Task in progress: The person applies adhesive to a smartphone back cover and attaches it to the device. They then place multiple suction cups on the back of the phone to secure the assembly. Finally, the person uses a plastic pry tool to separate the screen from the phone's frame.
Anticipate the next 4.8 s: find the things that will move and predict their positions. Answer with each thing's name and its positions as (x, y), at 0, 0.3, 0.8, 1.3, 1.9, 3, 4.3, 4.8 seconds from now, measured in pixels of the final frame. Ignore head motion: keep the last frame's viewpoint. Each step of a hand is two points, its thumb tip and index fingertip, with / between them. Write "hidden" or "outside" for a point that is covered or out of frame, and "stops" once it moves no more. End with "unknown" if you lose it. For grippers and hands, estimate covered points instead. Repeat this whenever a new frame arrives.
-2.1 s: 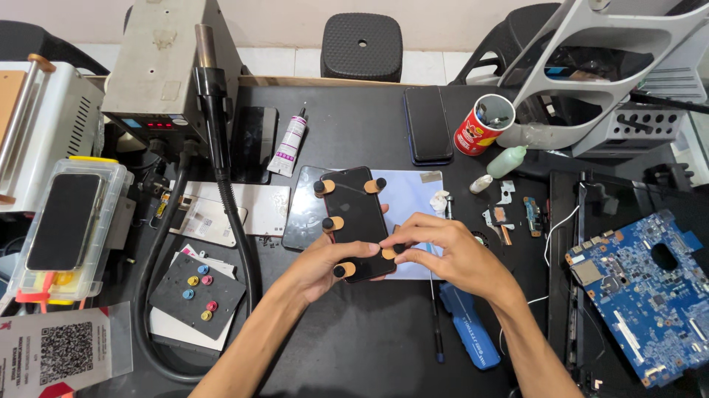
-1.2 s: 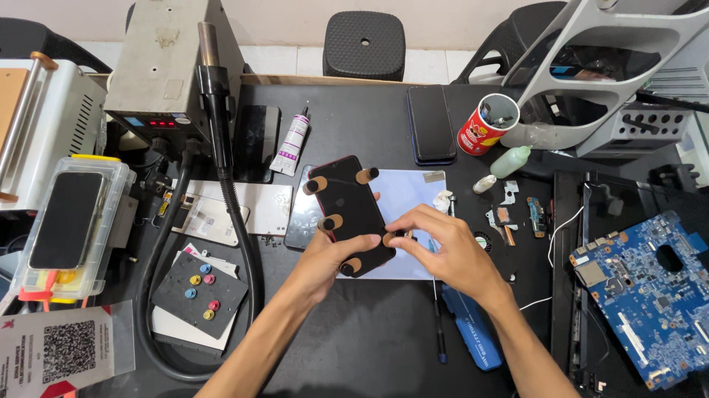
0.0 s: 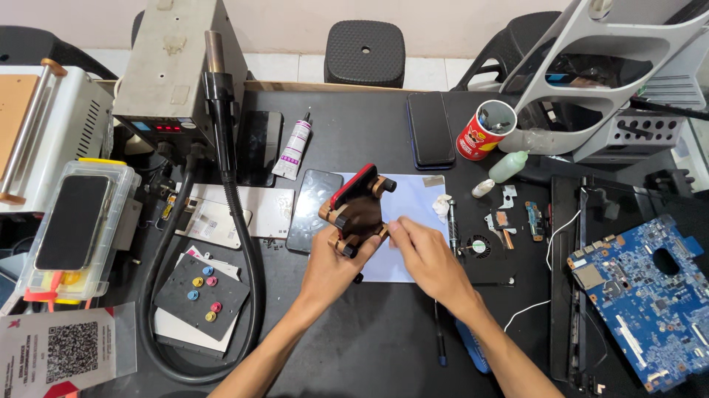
red-edged smartphone with clamps: (357, 212) (356, 213) (358, 214) (362, 216) (352, 213) (346, 226) (357, 229) (373, 219)
copper clamp with black knob: (383, 231) (383, 234) (383, 234) (385, 233) (384, 234) (376, 262) (381, 269) (384, 254)
copper clamp with black knob: hidden hidden hidden hidden hidden (408, 238) (384, 230) (392, 227)
left hand: (377, 239)/(376, 233) (375, 240)/(376, 234) (377, 239)/(375, 236) (380, 241)/(376, 236) (378, 240)/(378, 224) (359, 230)/(373, 216) (366, 239)/(376, 232) (380, 243)/(380, 237)
right hand: (394, 225)/(399, 241) (390, 231)/(402, 249) (390, 236)/(405, 249) (386, 238)/(393, 236) (383, 237)/(386, 237) (409, 248)/(418, 231) (391, 240)/(388, 219) (406, 219)/(398, 246)

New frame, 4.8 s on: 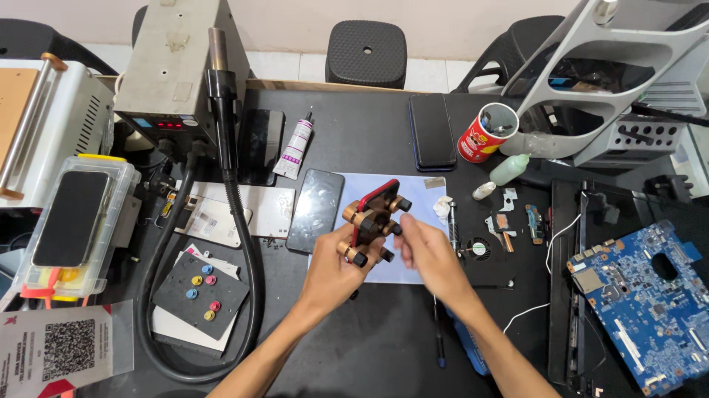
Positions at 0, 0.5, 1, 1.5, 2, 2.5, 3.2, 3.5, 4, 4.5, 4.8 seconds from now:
red-edged smartphone with clamps: (373, 219) (377, 218) (380, 224) (382, 230) (367, 231) (366, 231) (351, 134) stops
copper clamp with black knob: (384, 254) (385, 254) (387, 258) (389, 263) (391, 267) (396, 262) (378, 152) (371, 145) stops
copper clamp with black knob: (392, 228) (390, 227) (392, 227) (396, 231) (388, 233) (389, 226) (371, 125) (364, 121) stops
blue soldering iron: (468, 342) (468, 342) (468, 342) (468, 342) (468, 342) (468, 342) (468, 342) (468, 342) (468, 342) (475, 319) (463, 314)
left hand: (380, 243)/(381, 237) (380, 245)/(379, 235) (374, 250)/(379, 211) (376, 257)/(382, 215) (379, 243)/(382, 237) (364, 222)/(376, 217) (359, 220)/(365, 212) (380, 240)/(385, 233) (382, 241)/(387, 236) (392, 260)/(398, 248) (394, 253)/(398, 248)
right hand: (406, 219)/(397, 246) (400, 232)/(402, 231) (407, 233)/(402, 230) (404, 227)/(401, 249) (398, 229)/(402, 233) (383, 234)/(380, 224) (368, 129)/(370, 128) (358, 122)/(362, 124) (375, 171)/(383, 147) (466, 309)/(467, 291) (457, 319)/(461, 296)

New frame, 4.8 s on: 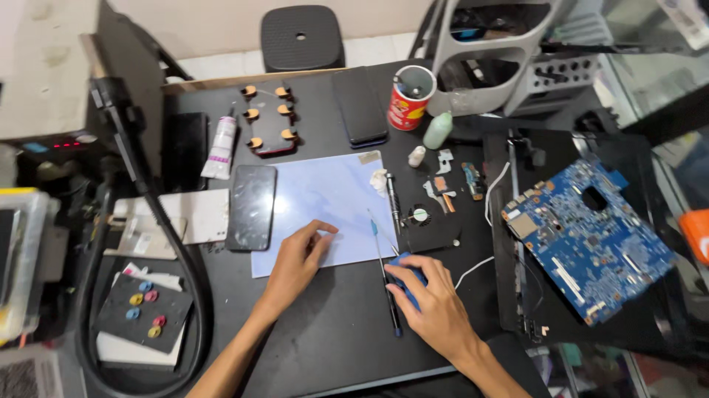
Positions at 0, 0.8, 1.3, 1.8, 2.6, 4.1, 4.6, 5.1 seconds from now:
dark blue smartphone: (251, 208) (251, 208) (251, 208) (251, 208) (251, 208) (263, 203) (258, 218) (286, 249)
blue soldering iron: (411, 286) (430, 264) (459, 256) (458, 255) (462, 255) (470, 270) stops
long thin black and blue tool: (385, 276) (385, 276) (373, 264) (405, 244) (420, 214) (428, 224) stops
small silver screwdriver: (393, 202) (393, 202) (393, 202) (399, 189) (406, 160) stops
left hand: (328, 238)/(332, 232) (356, 281)/(353, 266) (381, 300)/(380, 275) (410, 272)/(412, 258) (431, 242)/(430, 230) (275, 216)/(243, 193) (226, 217)/(283, 192) (265, 250)/(310, 221)
right hand: (393, 291)/(392, 268) (410, 265)/(423, 232) (444, 254)/(458, 223) (442, 253)/(461, 222) (443, 251)/(449, 226) (387, 286)/(379, 274) (391, 280)/(385, 269) (386, 280)/(380, 270)

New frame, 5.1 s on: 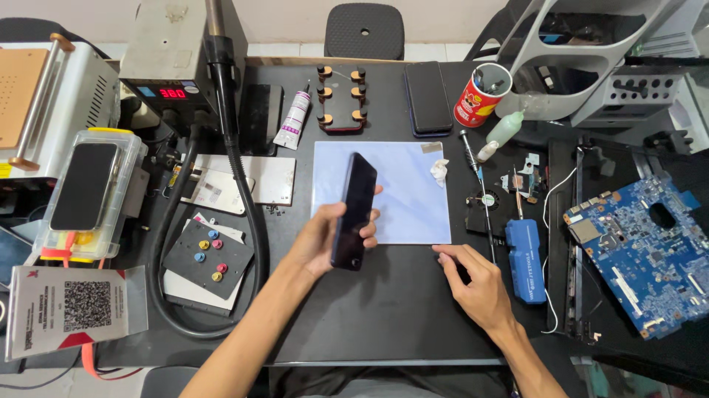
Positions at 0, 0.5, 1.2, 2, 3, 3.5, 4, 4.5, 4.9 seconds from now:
dark blue smartphone: (354, 211) (372, 230) (412, 256) (429, 262) (327, 134) (272, 121) (272, 120) (262, 123) (262, 123)
left hand: (343, 205)/(380, 189) (377, 231)/(389, 202) (401, 244)/(405, 241) (390, 250)/(393, 229) (335, 208)/(345, 206) (336, 207)/(344, 212) (338, 206)/(346, 208) (342, 208)/(351, 214) (344, 209)/(354, 215)
right hand: (443, 257)/(438, 247) (431, 264)/(426, 255) (420, 271)/(411, 249) (459, 272)/(447, 253) (337, 143)/(332, 131) (277, 120)/(286, 117) (273, 133)/(289, 110) (336, 98)/(347, 79) (405, 118)/(429, 98)

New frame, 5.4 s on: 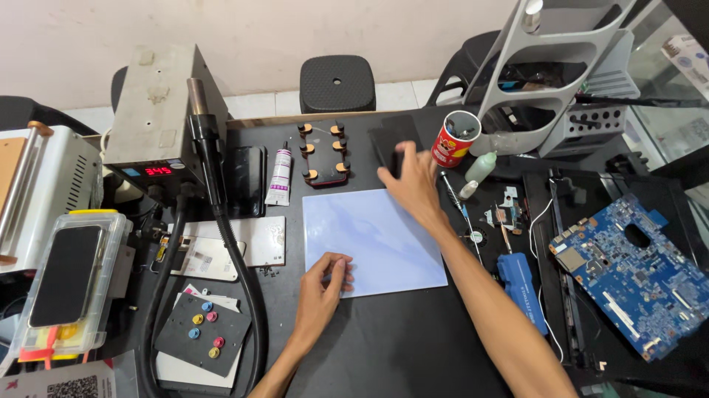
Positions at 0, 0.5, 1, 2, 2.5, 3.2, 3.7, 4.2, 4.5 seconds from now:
black smartphone: (397, 154) (391, 305) (345, 276) (337, 285) stops
left hand: (343, 262)/(351, 262) (368, 314)/(382, 280) (356, 296)/(346, 268) (354, 290)/(338, 263) (360, 292)/(331, 260) (352, 281)/(331, 262) (347, 275)/(331, 262) stops
right hand: (379, 173)/(399, 147) (399, 269)/(373, 278) (372, 320)/(365, 297) (363, 332)/(350, 294) (362, 334)/(350, 299) (360, 320)/(349, 295) (362, 317)/(351, 293) (361, 317)/(351, 294) (361, 317)/(347, 306)

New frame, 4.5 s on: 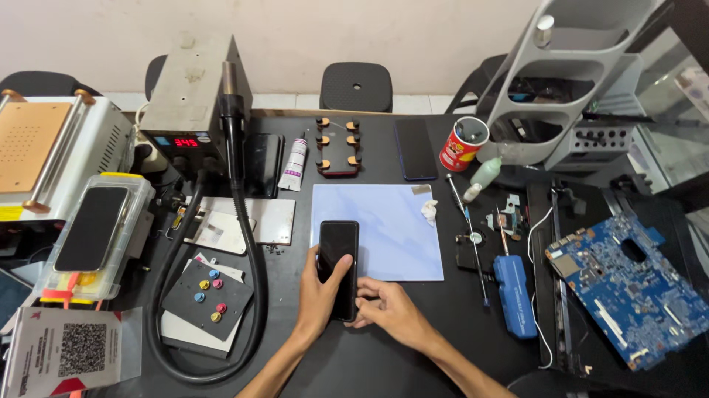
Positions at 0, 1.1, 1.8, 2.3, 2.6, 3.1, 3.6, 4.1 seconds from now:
right hand: (358, 301)/(345, 290) (357, 303)/(343, 287) (357, 296)/(346, 277) (357, 294)/(350, 272) (355, 292)/(347, 271) (361, 282)/(355, 286) (375, 271)/(375, 274) (434, 269)/(453, 240)

